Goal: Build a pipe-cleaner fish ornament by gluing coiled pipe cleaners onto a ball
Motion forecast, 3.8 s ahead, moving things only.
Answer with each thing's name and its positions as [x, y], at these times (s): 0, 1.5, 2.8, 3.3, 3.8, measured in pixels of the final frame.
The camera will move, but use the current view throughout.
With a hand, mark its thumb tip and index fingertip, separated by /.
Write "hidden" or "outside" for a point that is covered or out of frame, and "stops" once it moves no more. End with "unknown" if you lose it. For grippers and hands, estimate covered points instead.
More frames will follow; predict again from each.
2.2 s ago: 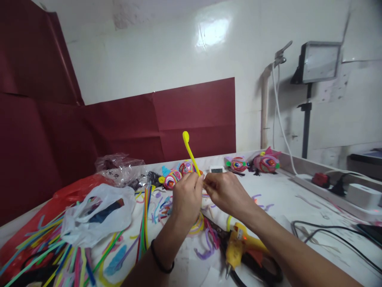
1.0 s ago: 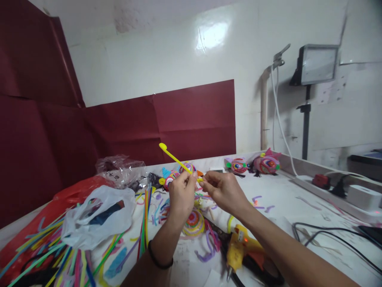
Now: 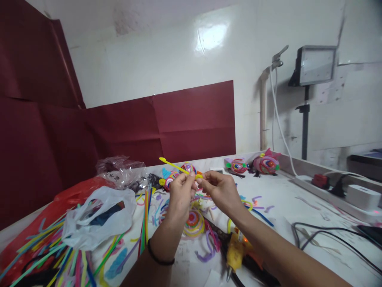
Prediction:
left hand: [196, 171]/[193, 185] [196, 171]/[194, 184] [198, 178]/[195, 192] [194, 174]/[193, 187] [191, 173]/[190, 185]
right hand: [198, 179]/[201, 186] [197, 178]/[200, 185] [205, 185]/[205, 192] [197, 181]/[199, 185] [197, 180]/[201, 190]

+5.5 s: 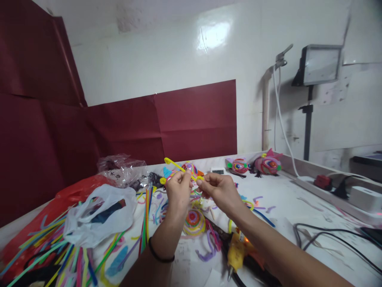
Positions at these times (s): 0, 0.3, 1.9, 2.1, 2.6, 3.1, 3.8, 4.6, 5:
yellow coiled pipe cleaner: [183, 170] [185, 168] [185, 169] [186, 167] [199, 169] [195, 172] [189, 171] [194, 171] [199, 173]
right hand: [196, 180]/[201, 190] [198, 184]/[204, 192] [197, 181]/[199, 189] [196, 183]/[201, 191] [205, 189]/[208, 196] [202, 194]/[212, 195] [197, 187]/[208, 191] [204, 187]/[209, 194] [207, 190]/[210, 196]

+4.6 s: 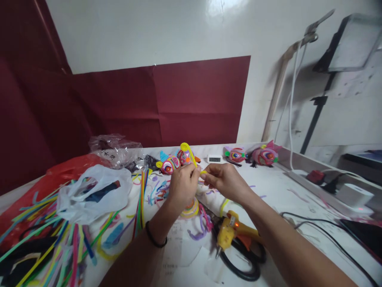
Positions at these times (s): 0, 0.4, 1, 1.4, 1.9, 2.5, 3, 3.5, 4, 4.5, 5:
yellow coiled pipe cleaner: [193, 159] [197, 161] [209, 174] [205, 155] [190, 160] [186, 159] [187, 156] [197, 159] [189, 158] [191, 158] [200, 162]
left hand: [198, 168]/[194, 181] [198, 171]/[198, 182] [200, 182]/[198, 188] [208, 170]/[211, 177] [199, 162]/[201, 168] [196, 159]/[195, 168] [194, 162]/[194, 168] [200, 166]/[202, 175] [196, 162]/[196, 170] [195, 163]/[195, 169] [200, 169]/[202, 177]
right hand: [201, 175]/[206, 183] [204, 178]/[207, 185] [210, 162]/[217, 171] [216, 151]/[218, 157] [203, 161]/[202, 164] [203, 160]/[202, 166] [199, 164]/[205, 172] [207, 170]/[212, 178] [199, 163]/[204, 172] [197, 168]/[204, 175] [206, 175]/[209, 182]

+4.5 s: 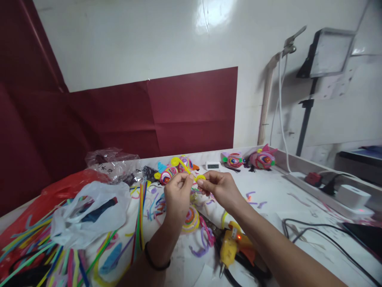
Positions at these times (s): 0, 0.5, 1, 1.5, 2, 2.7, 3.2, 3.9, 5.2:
yellow coiled pipe cleaner: [187, 171] [197, 174] [187, 171] [186, 171] [192, 173] [199, 177] [210, 188] [195, 171] [188, 172]
left hand: [192, 175]/[192, 182] [197, 182]/[200, 189] [193, 175]/[192, 181] [192, 175]/[192, 181] [193, 179]/[194, 188] [199, 182]/[200, 192] [204, 194]/[206, 201] [201, 179]/[201, 176] [193, 176]/[195, 180]
right hand: [194, 181]/[202, 188] [204, 187]/[207, 194] [195, 185]/[204, 187] [194, 179]/[202, 187] [197, 185]/[206, 191] [206, 184]/[207, 183] [209, 175]/[214, 180] [205, 170]/[208, 171] [196, 178]/[202, 185]

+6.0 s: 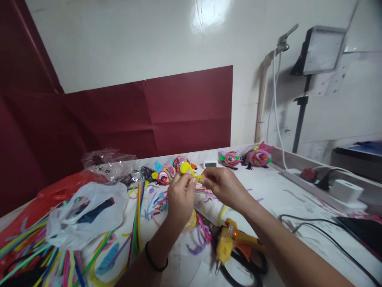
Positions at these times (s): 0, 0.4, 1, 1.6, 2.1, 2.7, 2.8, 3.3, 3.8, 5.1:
yellow coiled pipe cleaner: [192, 173] [183, 170] [184, 170] [195, 175] [185, 170] [185, 171] [186, 172] [193, 175] [196, 175] [193, 174]
left hand: [192, 179]/[196, 184] [188, 174]/[189, 179] [186, 174]/[188, 179] [192, 179]/[197, 182] [187, 174]/[189, 178] [187, 174]/[188, 176] [187, 174]/[189, 176] [191, 177]/[194, 186] [195, 179]/[197, 186] [190, 177]/[192, 187]
right hand: [199, 179]/[204, 186] [190, 176]/[195, 183] [190, 179]/[196, 188] [200, 183]/[205, 191] [190, 181]/[200, 185] [189, 176]/[195, 185] [189, 177]/[196, 186] [195, 182]/[201, 191] [200, 184]/[207, 191] [194, 182]/[201, 191]

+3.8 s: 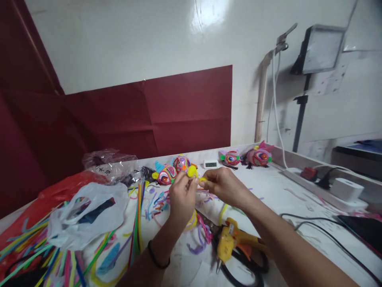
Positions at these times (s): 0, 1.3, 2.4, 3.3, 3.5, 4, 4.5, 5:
yellow coiled pipe cleaner: [196, 175] [193, 174] [203, 186] [196, 180] [192, 178] [171, 163] [154, 160] [161, 160]
left hand: [195, 179]/[197, 185] [190, 176]/[192, 187] [204, 188]/[203, 193] [197, 181]/[198, 185] [192, 179]/[193, 181] [170, 167]/[171, 167] [155, 165]/[157, 168] [160, 165]/[162, 170]
right hand: [201, 184]/[208, 191] [194, 181]/[201, 190] [200, 178]/[205, 183] [197, 176]/[201, 179] [203, 165]/[207, 171] [215, 170]/[223, 173] [205, 203]/[205, 205] [232, 190]/[229, 192]

